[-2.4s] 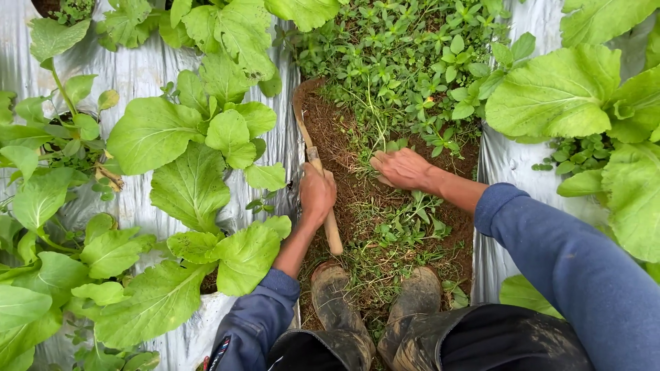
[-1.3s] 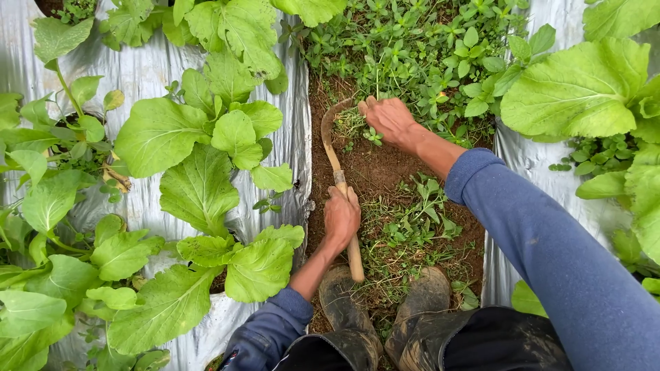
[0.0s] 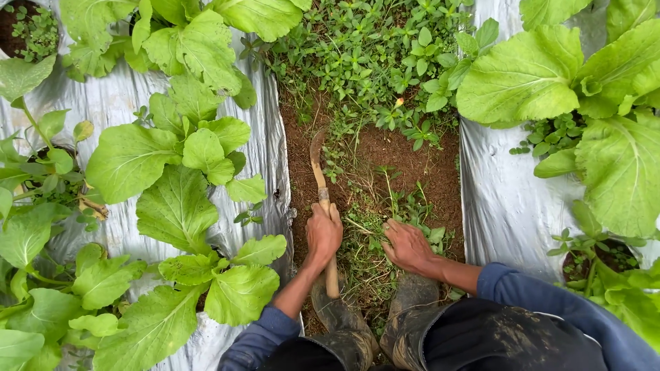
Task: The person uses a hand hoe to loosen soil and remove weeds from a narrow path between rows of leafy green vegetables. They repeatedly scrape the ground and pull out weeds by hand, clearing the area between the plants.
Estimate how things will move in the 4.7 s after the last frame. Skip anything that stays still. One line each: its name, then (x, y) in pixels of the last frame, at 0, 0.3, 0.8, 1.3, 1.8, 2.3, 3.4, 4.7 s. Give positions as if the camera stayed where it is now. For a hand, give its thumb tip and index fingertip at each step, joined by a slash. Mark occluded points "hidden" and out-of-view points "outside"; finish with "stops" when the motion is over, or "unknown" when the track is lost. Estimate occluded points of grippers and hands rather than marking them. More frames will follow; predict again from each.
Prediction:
curved hand hoe with wooden handle: (323, 195) (315, 175) (324, 177) (321, 170) (332, 191) (343, 184) (348, 177) (333, 191)
left hand: (333, 207)/(330, 214) (329, 188)/(321, 191) (336, 190)/(334, 195) (332, 182)/(327, 186) (339, 206)/(336, 212) (352, 198)/(349, 204) (358, 192)/(355, 198) (343, 207)/(335, 209)

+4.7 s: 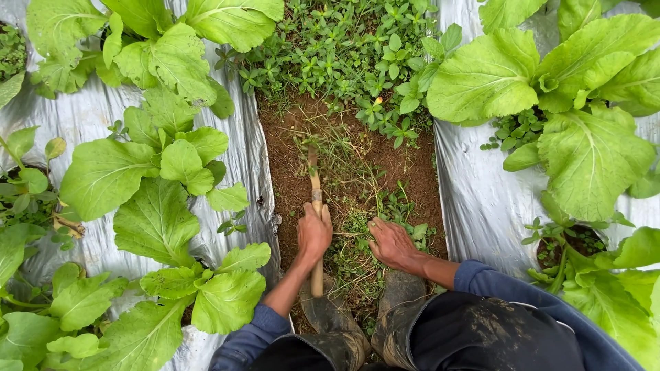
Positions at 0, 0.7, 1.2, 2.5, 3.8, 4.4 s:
curved hand hoe with wooden handle: (317, 195) (314, 172) (330, 201) (273, 235) (277, 199) (285, 192)
left hand: (326, 210)/(320, 212) (323, 188)/(315, 189) (327, 221)/(318, 208) (292, 250)/(278, 255) (298, 216)/(284, 215) (299, 209)/(293, 212)
right hand: (369, 242)/(369, 225) (371, 242)/(369, 225) (370, 243)/(369, 230) (326, 149)/(275, 129) (361, 282)/(346, 249) (362, 280)/(344, 249)

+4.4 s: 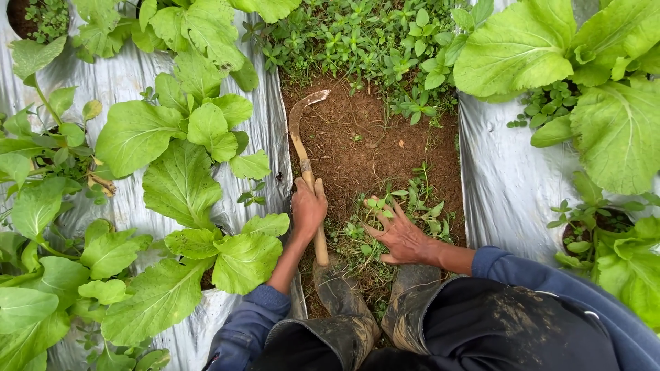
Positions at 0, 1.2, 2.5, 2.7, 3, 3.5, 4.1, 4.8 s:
curved hand hoe with wooden handle: (306, 166) (338, 134) (340, 140) (373, 153) (347, 145) (353, 142) (368, 179) (375, 166)
left hand: (320, 183)/(313, 186) (345, 152)/(335, 153) (346, 160)/(334, 156) (372, 177)/(365, 171) (355, 169)/(346, 167) (357, 161)/(350, 160) (353, 185)/(359, 215) (368, 186)/(371, 196)

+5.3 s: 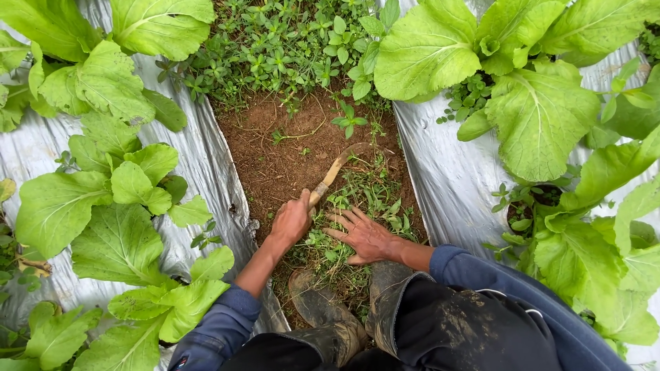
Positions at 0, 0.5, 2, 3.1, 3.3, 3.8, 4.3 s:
curved hand hoe with wooden handle: (321, 190) (296, 186) (244, 188) (265, 162) (262, 155) (238, 60) (248, 102)
left hand: (307, 214)/(308, 199) (305, 212)/(291, 203) (257, 221)/(238, 207) (277, 193)/(266, 190) (268, 189)/(258, 181) (246, 98)/(239, 89) (261, 141)/(237, 127)
right hand: (346, 264)/(322, 230) (346, 263)/(323, 230) (349, 231)/(357, 174) (325, 258)/(329, 236) (307, 244)/(308, 225) outside (350, 53)/(362, 50)

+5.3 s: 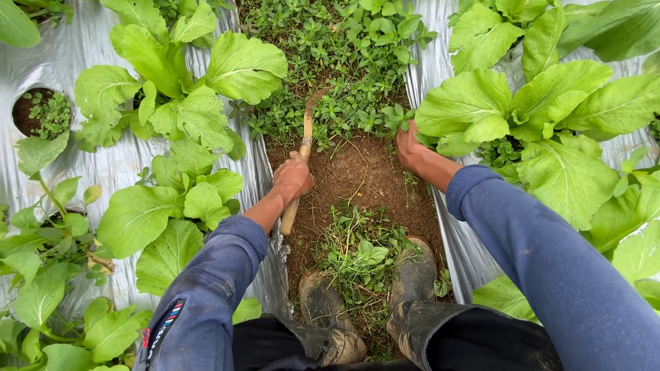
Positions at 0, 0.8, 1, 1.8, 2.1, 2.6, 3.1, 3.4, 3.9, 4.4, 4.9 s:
right hand: (415, 147)/(408, 136) (394, 166)/(386, 155) (401, 163)/(401, 152) (410, 162)/(397, 156) (388, 195)/(387, 186) (404, 164)/(410, 159) (400, 176)/(396, 170) (398, 160)/(390, 152) (407, 130)/(395, 123) (387, 145)/(375, 137) (393, 126)/(388, 114)

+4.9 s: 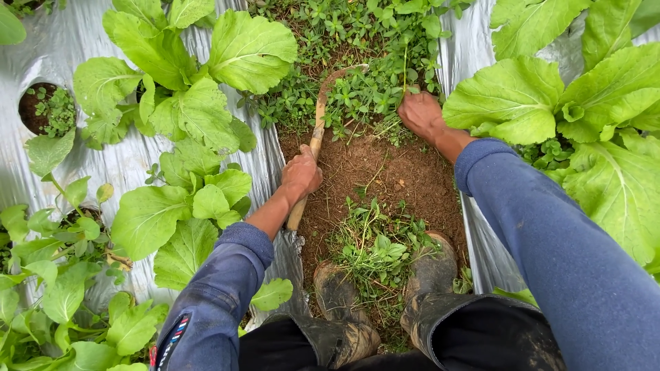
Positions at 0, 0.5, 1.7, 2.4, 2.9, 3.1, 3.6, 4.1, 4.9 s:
curved hand hoe with wooden handle: (318, 133) (316, 134) (313, 133) (328, 138) (323, 175) (320, 155) (336, 222) (336, 159) (355, 144)
bunch of pulled green weeds: (391, 128) (391, 128) (391, 128) (391, 128) (373, 172) (374, 164) (378, 187) (379, 224) (389, 220)
left hand: (318, 174)/(303, 152) (320, 175)/(303, 155) (316, 153)/(311, 160) (329, 167)/(319, 159) (334, 206)/(323, 195) (332, 186)/(320, 176) (342, 255)/(332, 244) (348, 174)/(340, 184) (368, 157)/(359, 164)
right hand: (415, 111)/(410, 97) (373, 124)/(372, 107) (382, 109)/(370, 96) (375, 113)/(381, 112) (378, 149)/(383, 147) (376, 128)/(378, 128) (374, 201)/(385, 200) (360, 241)/(350, 230) (392, 244)/(385, 210)

